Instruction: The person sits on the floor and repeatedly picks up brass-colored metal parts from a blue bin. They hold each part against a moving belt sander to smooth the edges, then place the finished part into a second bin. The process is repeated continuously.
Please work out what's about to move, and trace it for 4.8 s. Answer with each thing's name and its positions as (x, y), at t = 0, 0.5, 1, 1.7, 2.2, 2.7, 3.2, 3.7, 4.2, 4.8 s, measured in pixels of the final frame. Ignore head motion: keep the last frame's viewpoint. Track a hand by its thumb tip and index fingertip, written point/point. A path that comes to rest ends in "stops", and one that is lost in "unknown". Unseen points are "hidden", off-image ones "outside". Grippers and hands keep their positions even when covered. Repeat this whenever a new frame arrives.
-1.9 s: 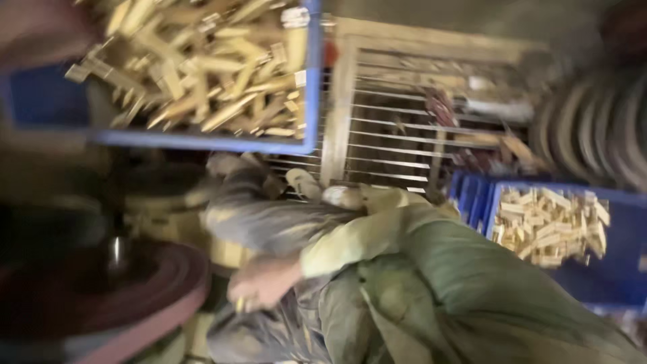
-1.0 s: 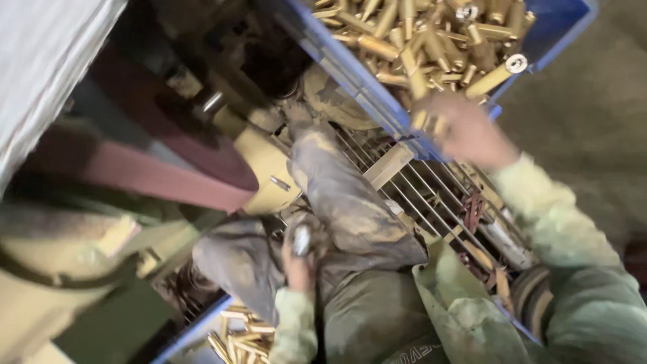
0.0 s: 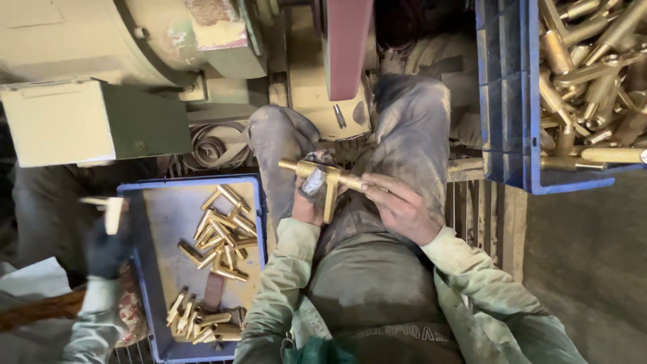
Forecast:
brass lever handle part: (321, 174) (324, 180) (322, 175) (320, 178) (344, 189) (351, 181) (361, 127) (352, 127) (344, 122) (352, 130)
brass holding rod: (357, 184) (365, 188) (367, 184) (364, 187) (376, 187) (388, 187) (405, 124) (391, 116) (386, 115) (394, 128)
left hand: (318, 175)/(318, 158) (327, 181)/(321, 160) (323, 176)/(318, 158) (320, 178)/(318, 160) (353, 185)/(351, 169) (320, 167)/(325, 154) (326, 136)/(325, 115) (312, 127)/(317, 113) (305, 123)/(309, 111) (316, 125)/(323, 122)
right hand: (370, 196)/(365, 186) (381, 186)/(371, 180) (373, 195)/(372, 179) (373, 196)/(372, 185) (356, 201)/(356, 184) (381, 200)/(380, 180) (397, 128)/(401, 126) (384, 120)/(388, 118) (378, 119)/(382, 118) (393, 134)/(394, 118)

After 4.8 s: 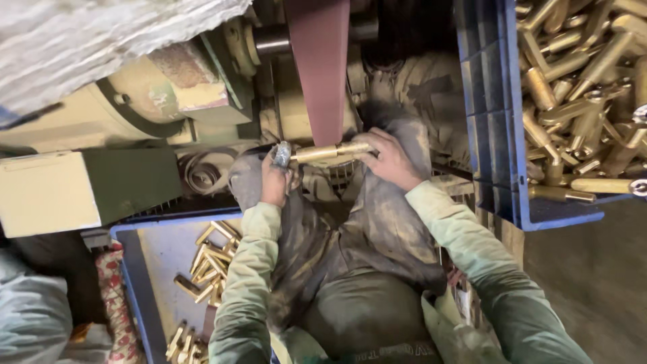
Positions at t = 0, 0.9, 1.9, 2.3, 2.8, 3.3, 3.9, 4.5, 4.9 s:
brass lever handle part: (317, 154) (316, 153) (314, 148) (329, 143) (327, 142) (331, 139) (333, 138) (320, 140) (329, 144)
brass holding rod: (356, 149) (350, 146) (352, 142) (369, 141) (368, 135) (364, 130) (371, 130) (355, 132) (358, 133)
left hand: (285, 151)/(291, 148) (282, 161)/(287, 148) (288, 158)/(274, 139) (296, 138)/(306, 136) (299, 146)/(305, 140) (292, 140)/(301, 143) (294, 135)/(302, 140) (283, 141)/(289, 137) (286, 149)/(295, 151)
right hand: (356, 154)/(355, 139) (350, 142)/(352, 147) (358, 146)/(355, 133) (377, 149)/(375, 131) (372, 142)/(371, 125) (361, 137)/(364, 135) (366, 130)/(368, 136) (363, 138)/(361, 122) (354, 139)/(354, 136)

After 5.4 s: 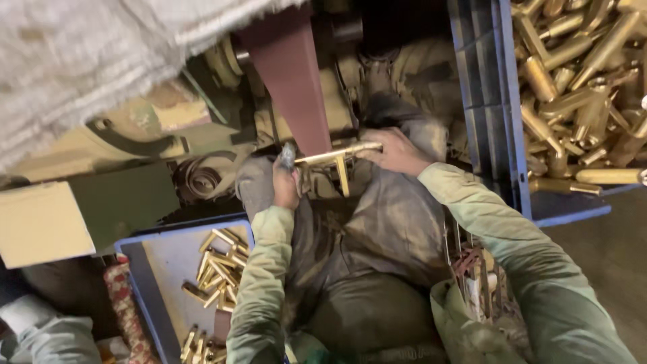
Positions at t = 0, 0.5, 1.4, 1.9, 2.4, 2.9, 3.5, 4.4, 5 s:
brass lever handle part: (326, 158) (312, 168) (320, 155) (330, 165) (327, 161) (326, 161) (325, 155) (323, 164) (329, 165)
brass holding rod: (366, 148) (351, 159) (355, 150) (363, 154) (356, 161) (351, 151) (354, 150) (351, 157) (359, 155)
left hand: (287, 159)/(295, 157) (281, 174)/(280, 159) (280, 160)/(278, 149) (292, 164)/(299, 161) (292, 167)/(295, 152) (292, 168)/(296, 158) (284, 149)/(299, 164) (288, 167)/(293, 158) (294, 169)/(300, 160)

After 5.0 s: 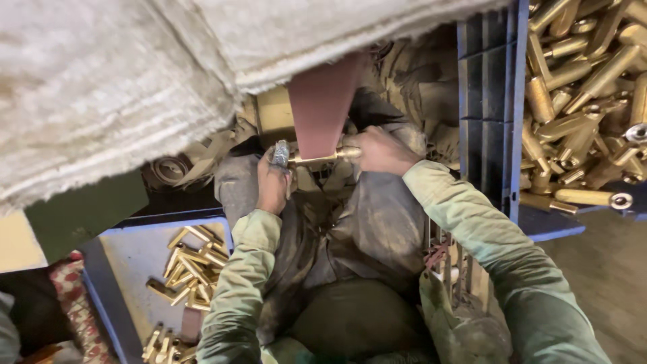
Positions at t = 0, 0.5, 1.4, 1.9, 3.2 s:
left hand: (280, 158)/(287, 149) (279, 158)/(282, 145) (284, 147)/(289, 164) (280, 137)/(287, 153) (281, 148)/(289, 143)
right hand: (352, 159)/(342, 149) (357, 172)/(342, 156) (356, 168)/(345, 149) (349, 165)/(346, 148) (344, 159)/(337, 144)

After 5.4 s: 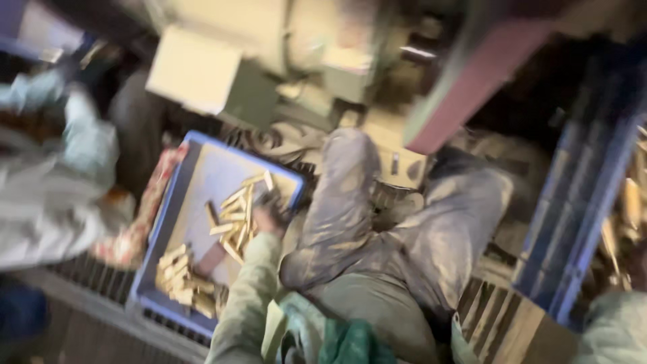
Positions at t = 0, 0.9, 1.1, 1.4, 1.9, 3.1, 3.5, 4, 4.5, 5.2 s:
brass holding rod: hidden (397, 219) (391, 202) (391, 205) (394, 211) (438, 189) (434, 169) (422, 167) (429, 173) (428, 172)
brass lever handle part: hidden (344, 182) (351, 186) (355, 188) (355, 189) (394, 178) (391, 166) (382, 163) (386, 164) (386, 168)
left hand: (284, 202)/(279, 196) (339, 175)/(356, 175) (346, 178)/(358, 174) (360, 184)/(364, 177) (361, 186)/(364, 179) (356, 166)/(365, 165) (355, 166)/(360, 149) (346, 151)/(353, 145) (349, 159)/(357, 147) (350, 159)/(359, 152)
right hand: (600, 228)/(629, 225) (397, 232)/(395, 204) (401, 215)/(399, 196) (397, 217)/(398, 199) (397, 217)/(392, 205) (432, 194)/(437, 182) (429, 170)/(431, 171) (414, 166)/(416, 164) (427, 180)/(431, 165) (420, 175)/(423, 169)

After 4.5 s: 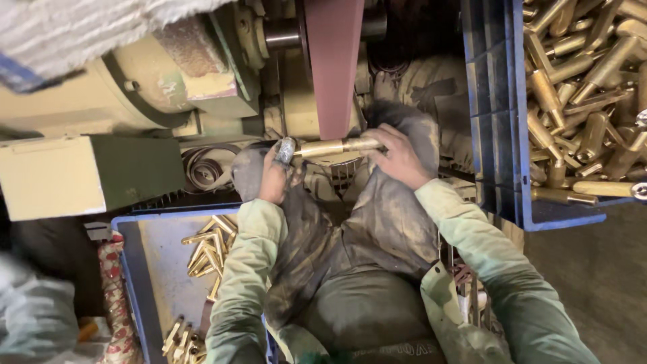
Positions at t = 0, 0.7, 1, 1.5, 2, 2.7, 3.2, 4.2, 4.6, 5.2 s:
brass holding rod: (365, 145) (366, 144) (359, 144) (363, 145) (372, 159) (376, 140) (358, 143) (361, 140) (350, 148) (349, 136)
brass lever handle part: (322, 149) (325, 153) (323, 154) (324, 151) (333, 160) (334, 147) (328, 151) (327, 148) (317, 155) (311, 143)
left hand: (287, 155)/(292, 141) (288, 155)/(294, 145) (287, 161)/(291, 148) (286, 155)/(288, 139) (293, 152)/(303, 149) (297, 147)/(305, 141) (287, 152)/(295, 151) (284, 151)/(292, 146) (283, 152)/(291, 151) (278, 144)/(283, 139)
right hand: (365, 152)/(365, 136) (359, 148)/(361, 141) (357, 141)/(363, 151) (355, 150)/(358, 138) (375, 165)/(374, 145) (372, 149)/(375, 133) (357, 137)/(364, 152) (359, 149)/(359, 135) (345, 144)/(353, 151) (355, 143)/(354, 129)

